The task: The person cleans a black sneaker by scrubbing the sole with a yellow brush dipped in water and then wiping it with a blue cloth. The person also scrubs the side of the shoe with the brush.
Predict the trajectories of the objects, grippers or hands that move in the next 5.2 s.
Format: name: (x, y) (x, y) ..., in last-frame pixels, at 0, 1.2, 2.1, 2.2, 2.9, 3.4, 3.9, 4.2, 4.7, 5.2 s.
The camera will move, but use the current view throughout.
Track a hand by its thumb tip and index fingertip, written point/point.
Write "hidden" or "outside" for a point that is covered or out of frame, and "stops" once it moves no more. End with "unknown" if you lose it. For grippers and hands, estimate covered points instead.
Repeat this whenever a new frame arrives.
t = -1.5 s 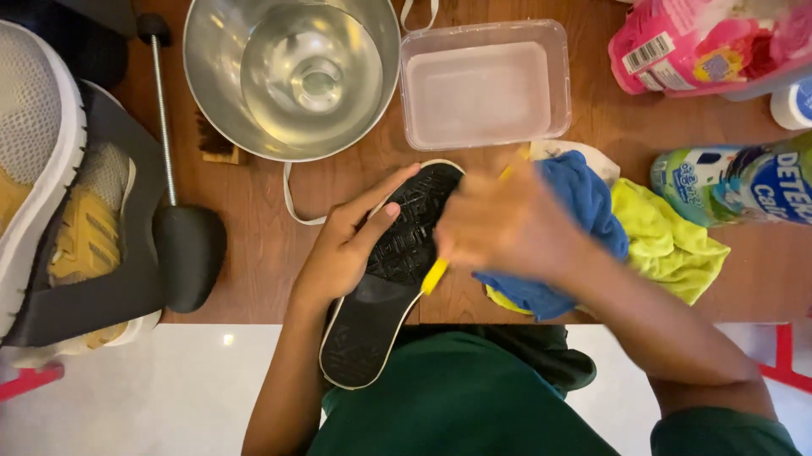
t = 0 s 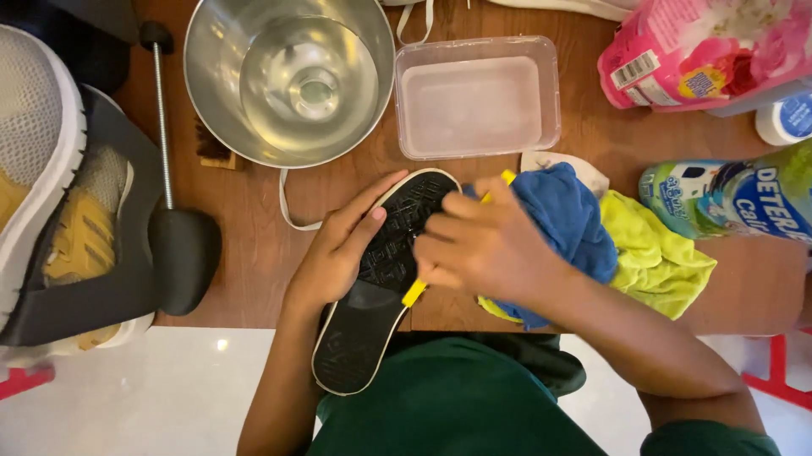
black sneaker with white trim: (381, 279) (368, 298) (364, 239) (358, 245) (348, 236) (354, 235) stops
yellow toothbrush: (457, 237) (497, 227) (425, 223) (428, 228) (412, 264) (442, 274) (454, 264) (441, 273) (410, 270) (407, 260)
left hand: (379, 207)/(407, 172) (331, 248)/(366, 207) (319, 273)/(274, 235) (334, 288)/(280, 248) (386, 283)/(324, 200) (388, 280)/(327, 199) (392, 281)/(327, 204) stops
right hand: (421, 233)/(452, 250) (511, 246)/(489, 219) (436, 226)/(428, 235) (439, 241)/(436, 241) (434, 290)/(413, 268) (481, 306)/(431, 271) (492, 309)/(437, 270) (476, 296)/(417, 282) (465, 292)/(410, 271) (450, 281)/(406, 257)

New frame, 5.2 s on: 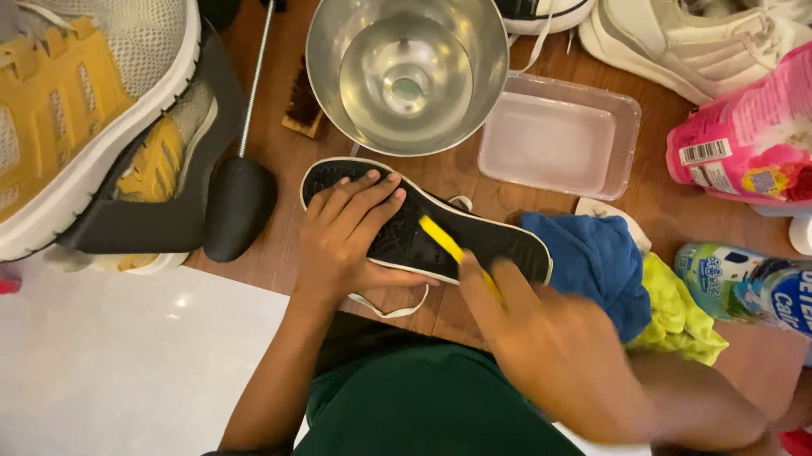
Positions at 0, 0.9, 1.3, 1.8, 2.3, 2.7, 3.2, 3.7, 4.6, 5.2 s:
yellow toothbrush: (472, 266) (470, 252) (472, 260) (452, 238) (459, 247) (510, 259) (502, 263) (477, 284) (557, 225) (602, 232)
left hand: (440, 279)/(403, 197) (442, 304)/(399, 205) (441, 288)/(393, 193) (429, 292)/(373, 171) (433, 287)/(366, 162) (434, 294)/(394, 177) (442, 299)/(400, 177) (441, 299)/(400, 180) (467, 288)/(449, 194) (468, 283)/(448, 203)
right hand: (509, 296)/(474, 264) (504, 289)/(466, 254) (518, 299)/(468, 256) (482, 276)/(449, 238) (487, 287)/(447, 240) (533, 290)/(500, 257) (510, 274)/(490, 264) (522, 315)/(471, 282) (517, 240)/(544, 225) (544, 254)/(566, 223)

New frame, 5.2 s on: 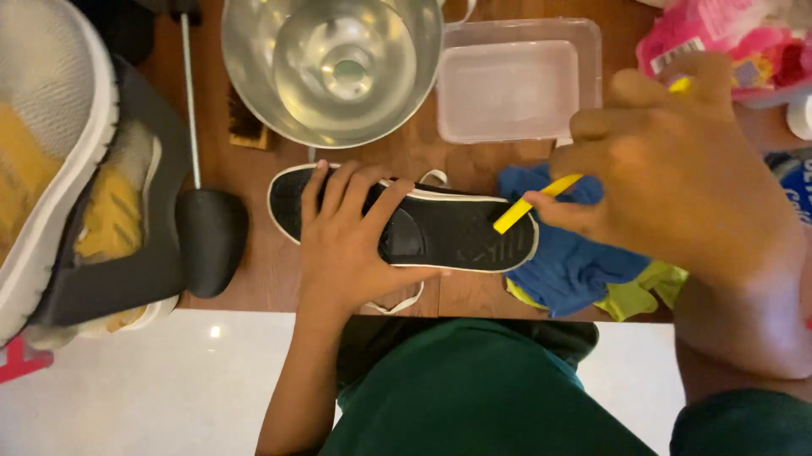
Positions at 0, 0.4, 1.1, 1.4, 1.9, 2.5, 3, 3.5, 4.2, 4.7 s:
yellow toothbrush: (576, 175) (561, 224) (515, 236) (535, 229) (547, 257) (528, 232) (581, 191) (553, 225) (561, 199) (537, 221)
left hand: (452, 261)/(412, 184) (446, 252)/(414, 188) (439, 254)/(408, 195) (442, 262)/(408, 198) (444, 257)/(411, 199) (471, 272)/(448, 200) (461, 265)/(453, 196) (483, 277)/(456, 192) (481, 269)/(455, 193) (466, 266)/(451, 193)
right hand: (521, 212)/(538, 174) (531, 203)/(544, 220) (480, 219)/(507, 243) (495, 217)/(516, 240) (538, 231)/(539, 252) (501, 215)/(534, 246) (553, 175)/(577, 201) (529, 212)/(562, 238) (526, 193)/(547, 220) (518, 216)/(541, 243)

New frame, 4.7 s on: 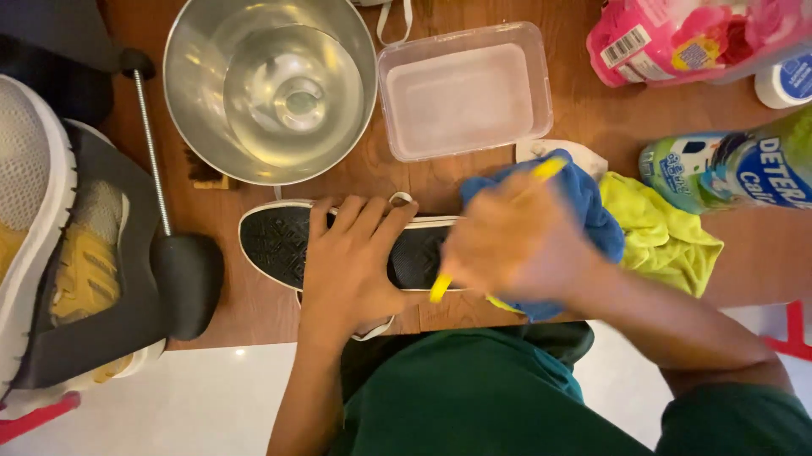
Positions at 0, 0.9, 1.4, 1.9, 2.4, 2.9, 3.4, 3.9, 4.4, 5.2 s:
black sneaker with white trim: (373, 248) (368, 250) (393, 245) (388, 231) (384, 233) (389, 231) (390, 229) (386, 235) (376, 246) (363, 244)
yellow toothbrush: (492, 231) (509, 190) (501, 161) (520, 204) (456, 214) (507, 192) (526, 184) (455, 254) (459, 254) (440, 236)
left hand: (436, 279)/(413, 209) (415, 296)/(402, 193) (427, 287)/(398, 209) (437, 279)/(391, 189) (433, 278)/(389, 192) (438, 275)/(390, 200) (437, 275)/(390, 197) (441, 294)/(391, 194) (322, 239)/(381, 204) (286, 255)/(367, 212)
right hand: (473, 228)/(499, 252) (456, 206)/(491, 200) (506, 162)/(492, 153) (535, 212)/(523, 203) (479, 218)/(458, 209) (529, 191)/(513, 197) (526, 193)/(520, 194) (475, 285)/(450, 259) (488, 259)/(454, 263) (430, 250)/(429, 253)

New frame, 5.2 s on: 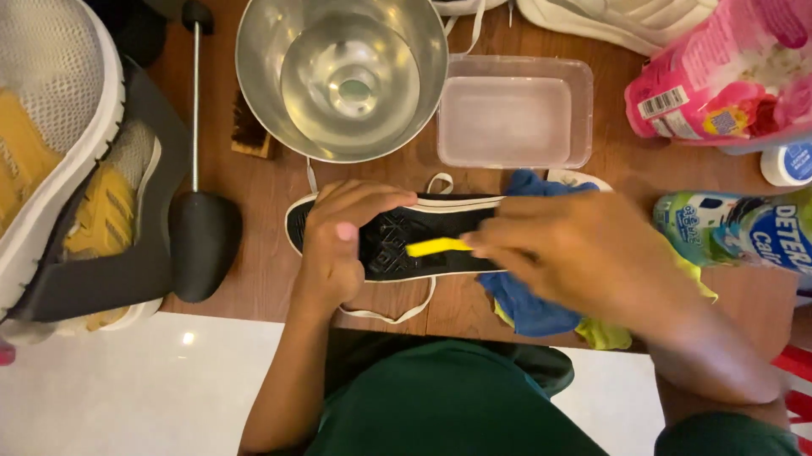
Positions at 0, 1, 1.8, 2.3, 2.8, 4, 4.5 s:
black sneaker with white trim: (412, 236) (424, 239) (424, 239) (430, 237) (431, 241) (404, 250) (404, 257)
yellow toothbrush: (480, 243) (610, 236) (640, 255) (600, 262) (598, 224) (433, 266) (434, 217)
left hand: (348, 230)/(413, 208) (456, 288)/(438, 213) (456, 289)/(437, 215) (464, 287)/(439, 214) (464, 294)/(440, 215) (366, 297)/(302, 215) (379, 319)/(306, 231)
right hand: (469, 255)/(465, 258) (550, 254)/(568, 244) (583, 235)/(599, 261) (569, 235)/(591, 260) (546, 199)/(565, 230) (388, 250)/(416, 271) (389, 208)/(397, 231)

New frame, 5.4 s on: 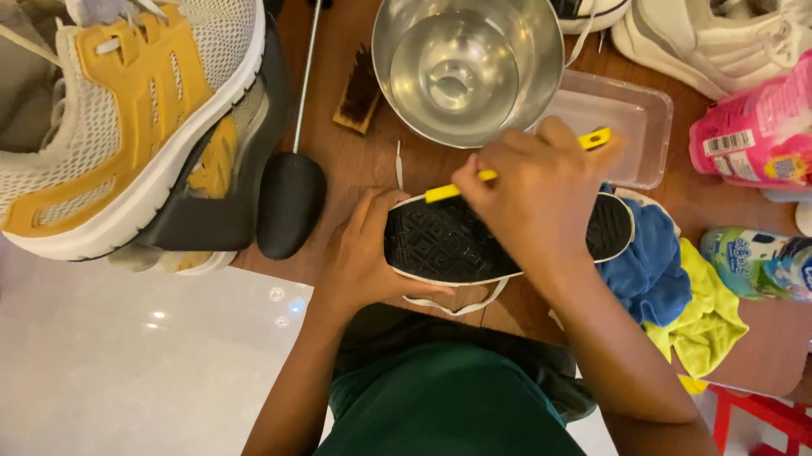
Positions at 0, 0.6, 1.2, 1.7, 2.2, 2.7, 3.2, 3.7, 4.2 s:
black sneaker with white trim: (492, 236) (496, 237) (501, 245) (507, 242) (513, 243) (517, 241) stops
yellow toothbrush: (515, 167) (538, 191) (552, 271) (685, 258) (690, 264) (594, 267) (681, 224) (638, 231) (620, 267)
left hand: (445, 293)/(408, 200) (450, 295)/(421, 193) (447, 291)/(441, 201) (443, 288)/(442, 201) (513, 275)/(517, 214) (519, 274)/(518, 216) (516, 277)/(516, 215) (518, 278)/(516, 215) (526, 279)/(521, 217)
right hand: (471, 158)/(478, 181) (505, 174)/(503, 187) (533, 249)/(532, 268) (643, 237)/(643, 265) (653, 235)/(656, 265) (577, 238)/(580, 269) (641, 206)/(642, 223) (605, 211)/(601, 229) (599, 238)/(608, 272)

